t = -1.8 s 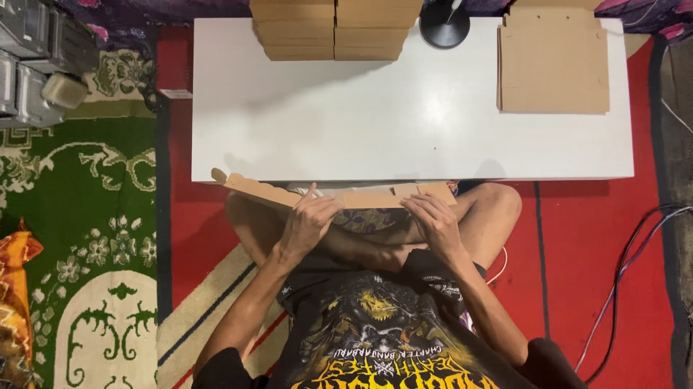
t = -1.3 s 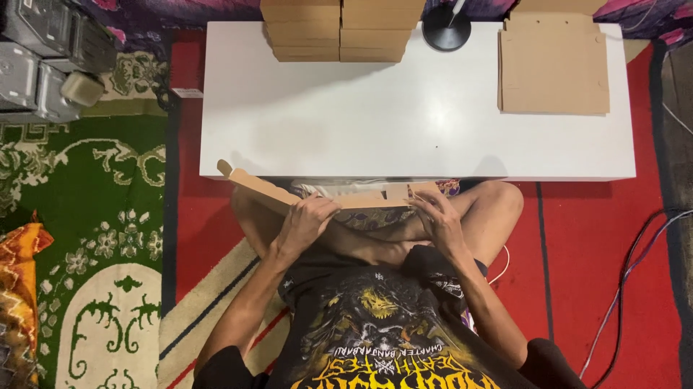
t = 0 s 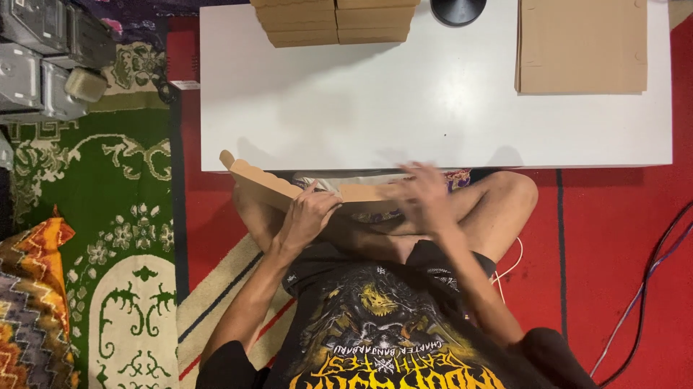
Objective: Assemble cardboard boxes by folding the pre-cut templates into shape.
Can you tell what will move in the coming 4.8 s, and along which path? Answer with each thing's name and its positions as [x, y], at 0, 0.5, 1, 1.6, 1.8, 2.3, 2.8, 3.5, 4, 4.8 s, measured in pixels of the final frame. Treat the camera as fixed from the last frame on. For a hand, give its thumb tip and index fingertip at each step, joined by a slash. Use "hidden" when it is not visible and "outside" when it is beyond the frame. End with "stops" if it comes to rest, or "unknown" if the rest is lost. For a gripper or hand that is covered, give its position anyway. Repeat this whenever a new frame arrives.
brown cardboard box template with scalloped edge: [338, 196] [339, 196] [342, 197] [347, 195] [346, 181] [347, 169] [347, 173] [342, 179] [343, 189] [338, 187]
left hand: [337, 208]/[339, 204] [338, 208]/[341, 205] [349, 208]/[352, 205] [347, 207]/[356, 201] [340, 198]/[348, 193] [343, 186]/[350, 179] [351, 191]/[356, 186] [336, 197]/[344, 191] [335, 203]/[342, 197] [335, 201]/[339, 195]
right hand: [397, 197]/[393, 181] [390, 198]/[383, 193] [381, 204]/[378, 195] [404, 199]/[401, 195] [416, 194]/[410, 190] [415, 188]/[405, 179] [369, 187]/[365, 183] [429, 190]/[424, 187] [443, 198]/[434, 191] [352, 197]/[347, 191]

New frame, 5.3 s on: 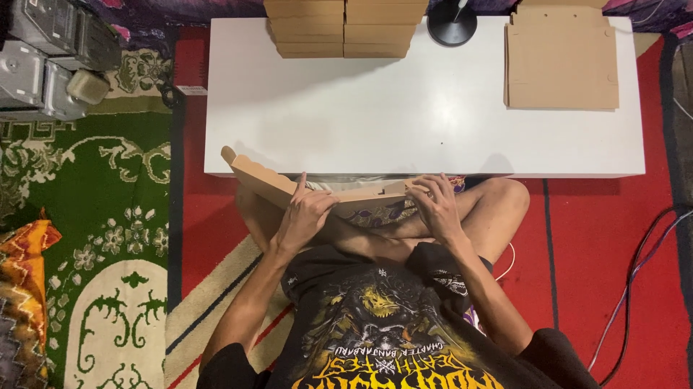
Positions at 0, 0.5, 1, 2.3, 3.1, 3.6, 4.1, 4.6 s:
right hand: [409, 196]/[408, 194] [422, 203]/[416, 198] [425, 185]/[423, 177] [419, 206]/[410, 199] [340, 208]/[333, 200] [405, 200]/[402, 197] [412, 200]/[404, 196] [443, 192]/[436, 181]

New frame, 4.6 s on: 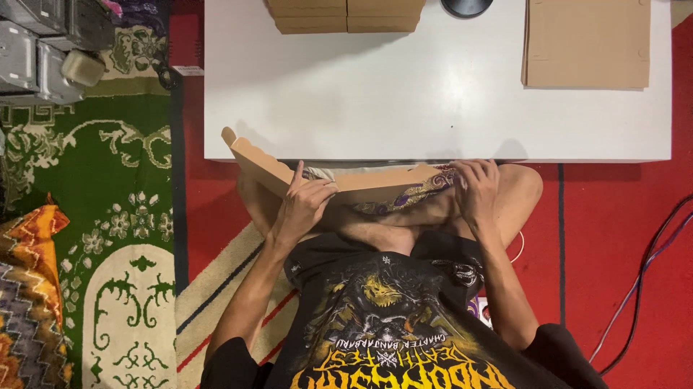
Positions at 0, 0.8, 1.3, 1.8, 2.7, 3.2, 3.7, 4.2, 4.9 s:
brown cardboard box template with scalloped edge: [337, 184] [335, 190] [334, 184] [335, 184] [337, 186] [357, 158] [364, 145] [353, 171] [354, 181]
left hand: [331, 198]/[336, 192] [329, 198]/[334, 193] [324, 197]/[331, 192] [331, 201]/[338, 196] [328, 198]/[337, 192] [344, 175]/[353, 168] [382, 170]/[363, 137] [398, 201]/[405, 194] [384, 211]/[389, 207]
right hand: [457, 174]/[450, 163] [410, 184]/[408, 180] [430, 184]/[428, 180] [360, 191]/[359, 183] [427, 187]/[425, 183] [460, 179]/[453, 168] [441, 193]/[435, 182] [411, 203]/[409, 197] [403, 214]/[403, 209]

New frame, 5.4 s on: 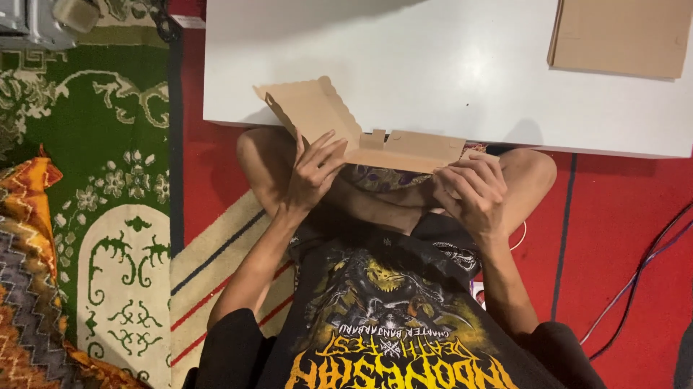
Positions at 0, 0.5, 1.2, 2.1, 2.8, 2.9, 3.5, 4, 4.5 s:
brown cardboard box template with scalloped edge: [357, 145] [355, 147] [358, 137] [360, 144] [368, 139] [369, 138] [373, 144] stops
left hand: [346, 162]/[346, 159] [336, 165]/[341, 152] [410, 176]/[410, 172] [340, 164]/[343, 161] [409, 181]/[408, 172] [416, 178]/[420, 171] [354, 162]/[355, 160] [342, 164]/[349, 155] [380, 180]/[372, 155]
right hand: [436, 178]/[438, 173] [436, 178]/[438, 173] [414, 180]/[418, 174] [433, 177]/[434, 176] [413, 184]/[422, 177] [418, 182]/[426, 174] [440, 173]/[443, 171] [438, 176]/[441, 172] [423, 177]/[427, 172]

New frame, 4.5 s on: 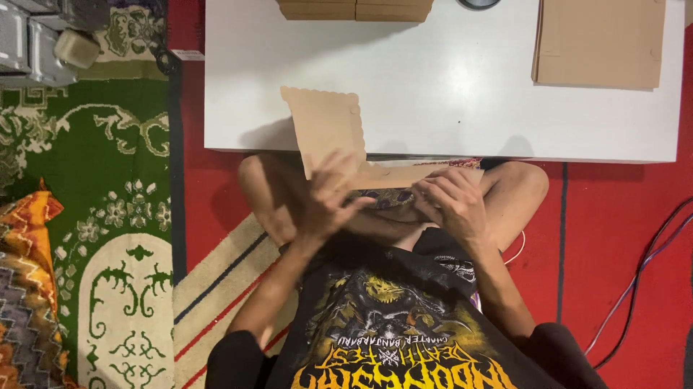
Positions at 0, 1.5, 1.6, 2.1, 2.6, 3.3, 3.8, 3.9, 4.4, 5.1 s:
brown cardboard box template with scalloped edge: [363, 164] [369, 161] [370, 160] [366, 155] [374, 156] [371, 160] [363, 156] [364, 156] [371, 150] [369, 151]
left hand: [373, 199]/[365, 174] [327, 178]/[333, 166] [335, 181]/[329, 162] [409, 188]/[411, 185] [349, 174]/[353, 172] [320, 177]/[325, 166] [409, 191]/[412, 186] [406, 190]/[408, 187] [343, 174]/[343, 172] [395, 185]/[391, 174]
right hand: [415, 194]/[418, 189] [433, 190]/[434, 184] [436, 186]/[437, 182] [414, 193]/[419, 185] [437, 181]/[438, 179] [429, 189]/[431, 184] [419, 193]/[421, 188] [419, 191]/[421, 187] [436, 174]/[434, 171] [422, 183]/[423, 177]

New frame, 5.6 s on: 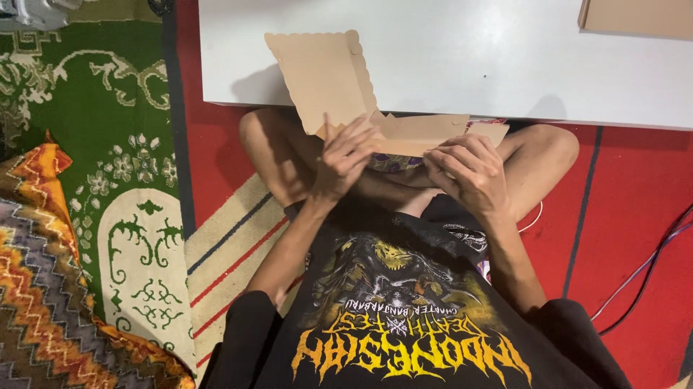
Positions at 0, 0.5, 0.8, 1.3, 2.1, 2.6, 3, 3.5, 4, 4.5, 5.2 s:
left hand: [378, 149]/[380, 148] [338, 145]/[346, 142] [331, 144]/[337, 137] [414, 165]/[408, 150] [343, 139]/[344, 138] [324, 137]/[326, 129] [424, 152]/[424, 146] [365, 135]/[367, 135] [346, 138]/[354, 133] [322, 131]/[329, 121] [420, 149]/[421, 146]
right hand: [428, 161]/[430, 155] [431, 160]/[433, 156] [433, 159]/[436, 159] [426, 157]/[427, 152] [436, 150]/[437, 148] [439, 152]/[441, 148] [430, 151]/[433, 149] [447, 147]/[449, 145] [449, 150]/[451, 149] [451, 149]/[454, 149] [435, 157]/[442, 151]

